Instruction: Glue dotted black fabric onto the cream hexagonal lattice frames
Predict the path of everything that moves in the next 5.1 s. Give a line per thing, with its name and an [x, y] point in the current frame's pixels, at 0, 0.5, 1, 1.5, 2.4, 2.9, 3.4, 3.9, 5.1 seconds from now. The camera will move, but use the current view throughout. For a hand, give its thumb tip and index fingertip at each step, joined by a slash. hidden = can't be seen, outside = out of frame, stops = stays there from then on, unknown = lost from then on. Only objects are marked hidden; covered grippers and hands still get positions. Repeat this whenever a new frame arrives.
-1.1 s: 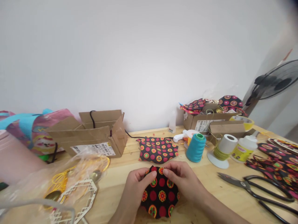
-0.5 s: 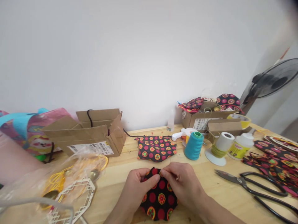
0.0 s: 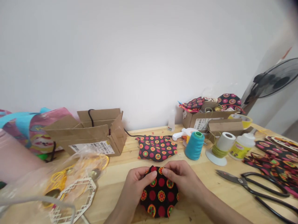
dotted black fabric-covered frame: [159, 192] [157, 187] [159, 172] [157, 170] [158, 162] [153, 167] [156, 167] [156, 170] [149, 159]
left hand: [158, 172]/[161, 177] [158, 169]/[158, 171] [157, 171]/[159, 163] [160, 172]/[161, 164] [141, 158]/[151, 154] [151, 167]/[151, 150] [153, 170]/[153, 155] [154, 165]/[154, 156] [151, 160]/[151, 156]
right hand: [160, 168]/[165, 179] [159, 173]/[160, 177] [160, 178]/[159, 171] [164, 170]/[164, 169] [171, 165]/[163, 162] [161, 161]/[158, 149] [163, 163]/[162, 156] [161, 164]/[162, 156] [161, 159]/[163, 168]

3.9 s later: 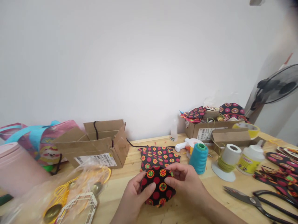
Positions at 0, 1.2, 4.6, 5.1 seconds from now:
dotted black fabric-covered frame: [158, 186] [151, 173] [158, 190] [158, 191]
left hand: [156, 181]/[157, 169] [153, 174]/[154, 170] unknown
right hand: [164, 179]/[164, 170] [163, 174]/[166, 184] [166, 182]/[164, 183] [166, 178]/[167, 183]

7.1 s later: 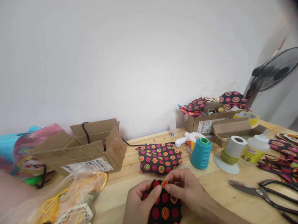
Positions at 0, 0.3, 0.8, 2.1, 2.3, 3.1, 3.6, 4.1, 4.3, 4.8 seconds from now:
dotted black fabric-covered frame: [163, 203] [164, 204] [163, 205] [163, 202] [162, 202] [168, 188] [167, 186] [163, 182] [164, 182] [163, 174]
left hand: [162, 185]/[164, 184] [163, 186]/[164, 185] [163, 186]/[164, 188] [155, 181]/[160, 180] [153, 178]/[158, 182] [163, 192]/[161, 171] [155, 179]/[160, 171] [163, 188]/[158, 171] [153, 178]/[157, 173] [159, 181]/[163, 174]
right hand: [163, 186]/[165, 187] [164, 186]/[164, 191] [165, 189]/[166, 192] [162, 188]/[168, 189] [161, 191]/[167, 191] [169, 172]/[172, 176] [168, 172]/[170, 174] [163, 187]/[163, 184] [164, 185]/[163, 182] [162, 192]/[163, 167]

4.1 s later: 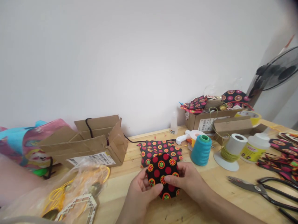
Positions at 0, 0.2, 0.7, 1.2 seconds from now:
dotted black fabric-covered frame: [164, 176] [164, 176] [163, 169] [160, 167]
left hand: [163, 182]/[159, 166] [154, 172]/[158, 168] [159, 175]/[163, 169] [159, 175]/[159, 169]
right hand: [163, 181]/[164, 178] [165, 179]/[164, 176] [162, 185]/[163, 162] [166, 181]/[165, 175]

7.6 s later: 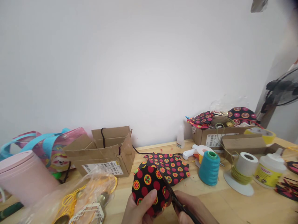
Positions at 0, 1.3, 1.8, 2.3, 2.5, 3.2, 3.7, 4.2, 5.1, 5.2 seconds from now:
dotted black fabric-covered frame: [150, 189] [151, 188] [152, 189] [153, 190] [149, 188] [150, 189] [150, 193] [150, 195] [151, 197] [152, 198]
black-handled scissors: hidden hidden hidden [176, 198] [178, 191] [177, 197] [176, 198] [177, 200] stops

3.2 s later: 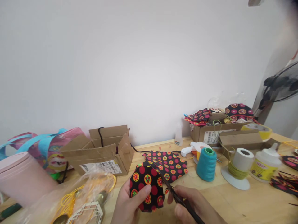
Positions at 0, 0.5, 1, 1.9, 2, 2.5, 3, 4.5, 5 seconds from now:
dotted black fabric-covered frame: [147, 187] [147, 190] [148, 193] [148, 195] [149, 195] [150, 196] [148, 191] [137, 182] [144, 190]
left hand: [152, 183]/[148, 173] [152, 183]/[147, 173] [152, 184]/[149, 173] [153, 186]/[149, 175] [154, 186]/[149, 176] [154, 188]/[149, 172] [152, 183]/[149, 169] [139, 178]/[135, 172] [149, 181]/[144, 174]
right hand: [172, 210]/[171, 209] [168, 211]/[174, 214] [168, 213]/[176, 217] [169, 220]/[171, 211] [169, 217]/[174, 213] [167, 210]/[181, 214] [171, 223]/[169, 213] unknown

